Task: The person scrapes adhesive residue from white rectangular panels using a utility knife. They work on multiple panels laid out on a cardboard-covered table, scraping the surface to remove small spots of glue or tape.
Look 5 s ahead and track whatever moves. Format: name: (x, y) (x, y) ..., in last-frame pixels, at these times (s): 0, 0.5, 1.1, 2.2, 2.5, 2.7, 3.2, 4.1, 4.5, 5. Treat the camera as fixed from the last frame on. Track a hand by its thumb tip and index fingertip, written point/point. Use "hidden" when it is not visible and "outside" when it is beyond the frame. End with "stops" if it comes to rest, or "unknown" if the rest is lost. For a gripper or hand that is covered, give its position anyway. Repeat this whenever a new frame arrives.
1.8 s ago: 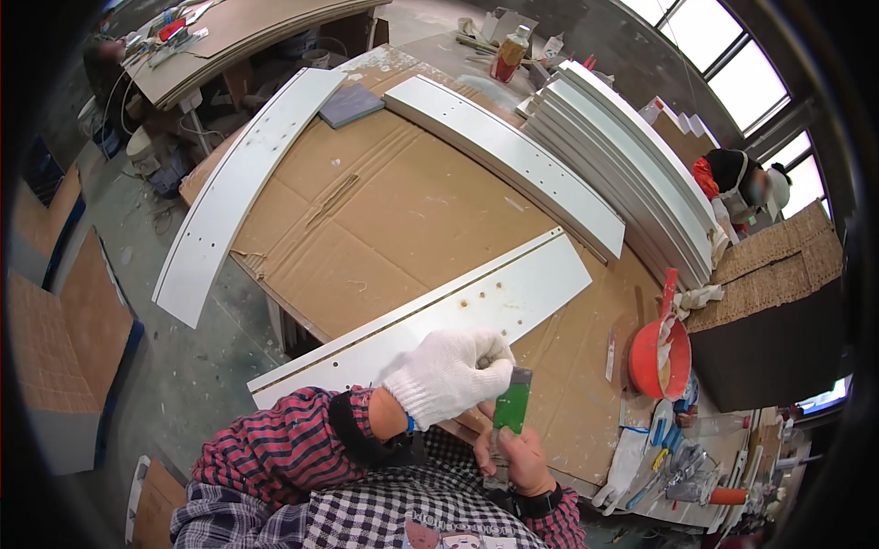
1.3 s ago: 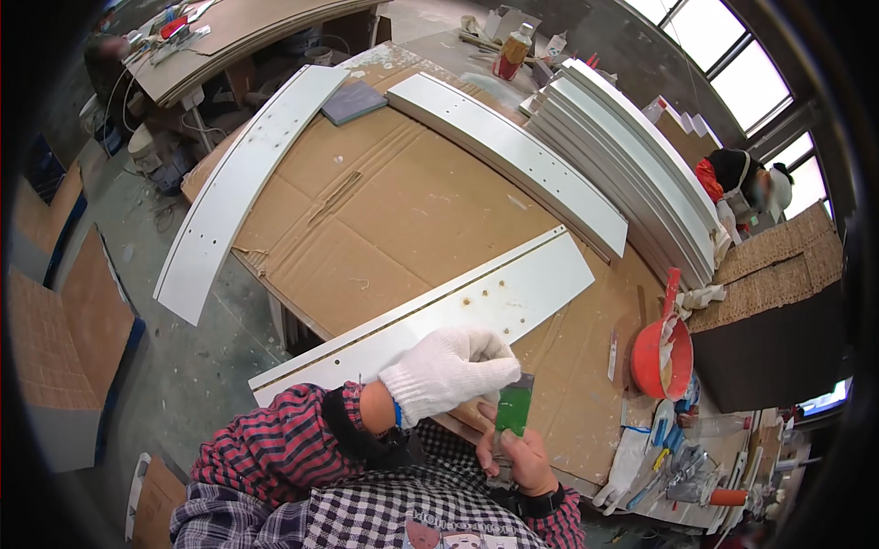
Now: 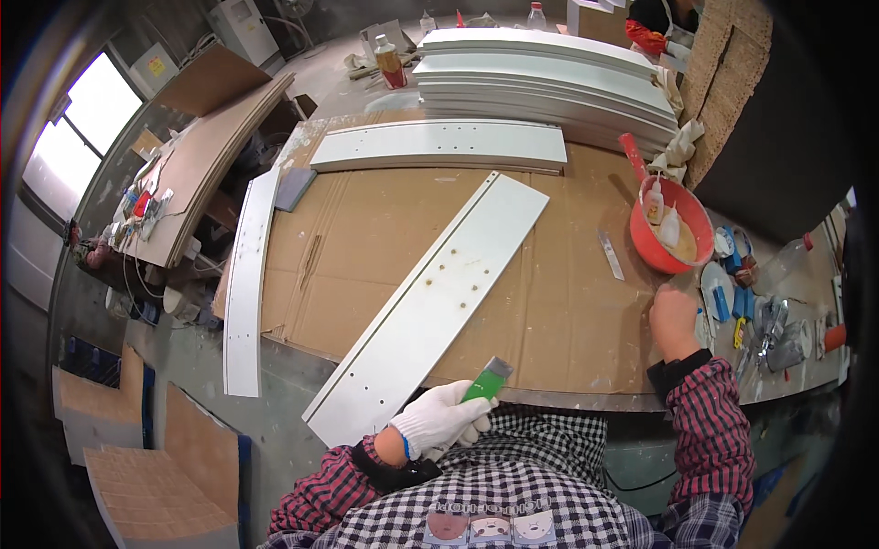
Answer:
green scraper knife with taped handle: (478, 394) (483, 395) (483, 402) (475, 403) (474, 405) (478, 410) (485, 413) (475, 405) (463, 399) (447, 387)
thin steel blade: hidden (512, 371) (496, 375) (498, 376) (509, 384) (503, 374) (512, 380) (500, 367) (513, 374) (518, 336)
left hand: (488, 402)/(489, 406) (489, 399)/(492, 417) (487, 406)/(488, 424) (493, 423)/(481, 420) (490, 426)/(478, 424) (493, 432)/(479, 427) (499, 436)/(486, 430) (493, 425)/(482, 420) (485, 414)/(474, 409) (470, 401)/(472, 392)
right hand: (661, 302)/(663, 302) (543, 370)/(537, 365) (522, 367)/(524, 364) (530, 373)/(519, 363) (539, 378)/(529, 371) (527, 371)/(524, 368) (513, 372)/(515, 373) (521, 362)/(526, 361) (534, 367)/(536, 368) (537, 344)/(537, 341)

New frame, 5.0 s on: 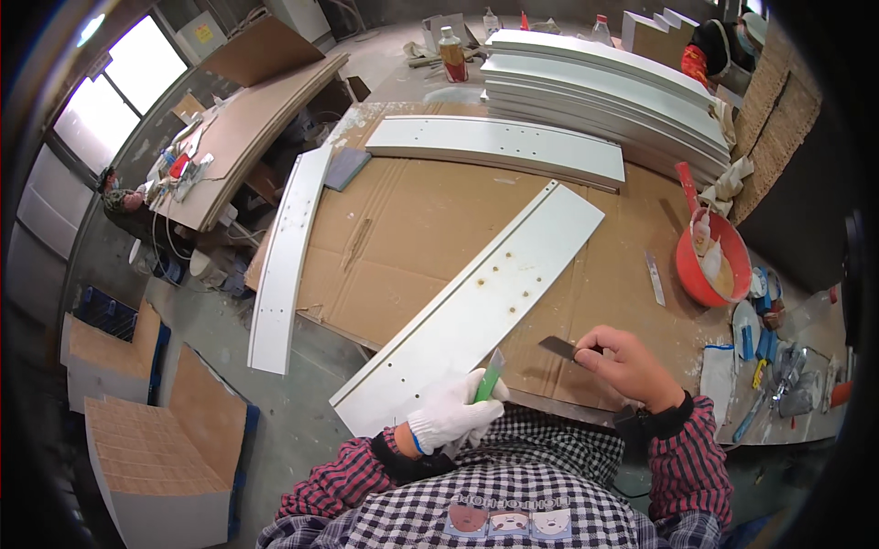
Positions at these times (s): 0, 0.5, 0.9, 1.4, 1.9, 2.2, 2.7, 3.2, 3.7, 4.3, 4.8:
green scraper knife with taped handle: (485, 390) (464, 386) (470, 393) (469, 390) (475, 392) (476, 393) (482, 389) (507, 389) (504, 410) stops
thin steel blade: (562, 349) (506, 335) (515, 319) (489, 333) (491, 336) (490, 338) (498, 334) (555, 353) (544, 364) (539, 384) (539, 386)
left hand: (507, 406)/(508, 397) (473, 388)/(500, 390) (487, 408)/(500, 407) (486, 400)/(500, 402) (492, 409)/(501, 409) (490, 413)/(502, 411) (497, 409)/(505, 407) (532, 386)/(537, 404) (507, 404)/(514, 426) stops
right hand: (579, 358)/(579, 355) (511, 361)/(518, 358) (518, 341)/(526, 343) (504, 355)/(506, 354) (497, 360)/(504, 360) (498, 359)/(504, 361) (501, 357)/(507, 361) (579, 365)/(579, 361) (566, 374)/(560, 363) (565, 402)/(552, 383) (566, 401)/(554, 384)

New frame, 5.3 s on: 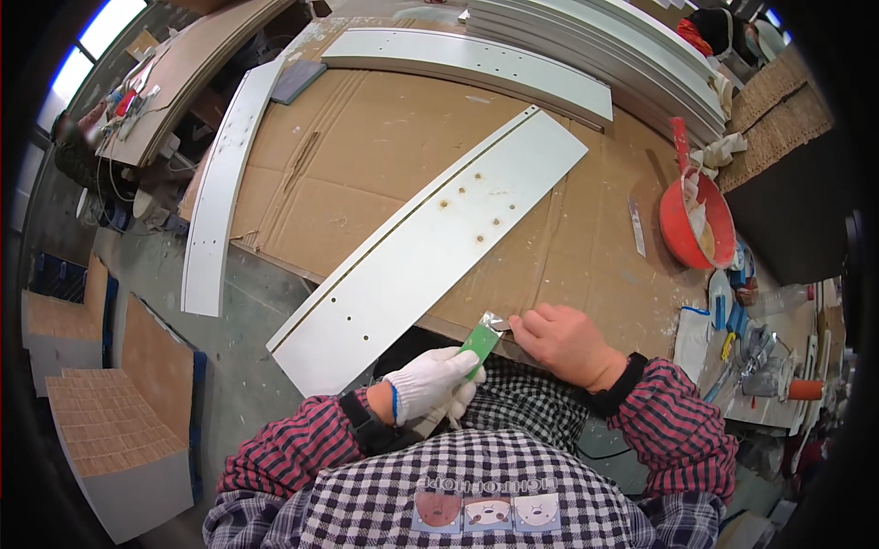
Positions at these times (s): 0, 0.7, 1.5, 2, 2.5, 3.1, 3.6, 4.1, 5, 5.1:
green scraper knife with taped handle: (474, 351) (474, 354) (475, 352) (476, 352) (473, 354) (473, 352) (471, 353) (460, 332) (479, 275) (518, 254)
thin steel blade: (503, 325) (501, 325) (500, 322) (500, 292) (543, 289) (553, 273) (576, 299) stops
left hand: (476, 353)/(478, 379) (477, 355)/(479, 380) (477, 358)/(478, 381) (475, 360)/(477, 382) (471, 369)/(474, 384) (471, 363)/(476, 377) (471, 363)/(475, 379) (461, 343)/(472, 357) (463, 293)/(461, 264) (438, 294)/(410, 242)
right hand: (528, 341)/(521, 328) (534, 347)/(528, 336) (545, 339)/(530, 323) (540, 307)/(531, 296) (562, 307)/(562, 299) (560, 286)/(561, 275) (511, 321)/(508, 332) (518, 310)/(508, 321) (492, 330)/(501, 277) (514, 319)/(528, 264)

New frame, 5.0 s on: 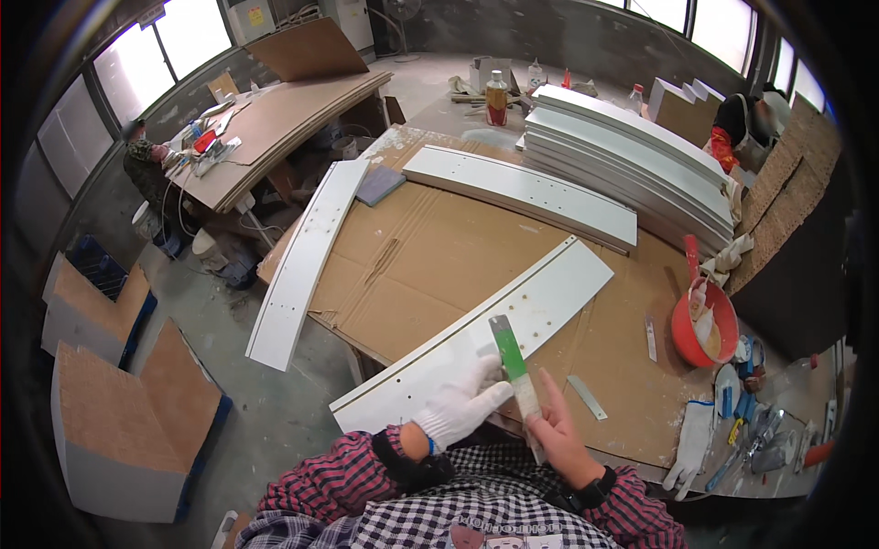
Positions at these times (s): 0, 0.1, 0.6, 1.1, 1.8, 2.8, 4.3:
green scraper knife with taped handle: (518, 375) (551, 359) (552, 355) (548, 349) (538, 328) (533, 315) (529, 359)
white grooved panel with holes: (481, 336) (481, 336) (481, 336) (483, 320) (494, 351) (486, 338) (478, 338)
left hand: (506, 386)/(505, 365) (485, 385)/(467, 344) (487, 396)/(476, 332) (487, 395)/(482, 335) (438, 412)/(410, 404) (442, 407)/(424, 408) (440, 403)/(422, 409)
right hand: (524, 418)/(535, 378) (542, 410)/(558, 368) (553, 399)/(555, 360) (558, 398)/(553, 354) (534, 369)/(541, 338) (528, 353)/(533, 325) (527, 387)/(532, 356)

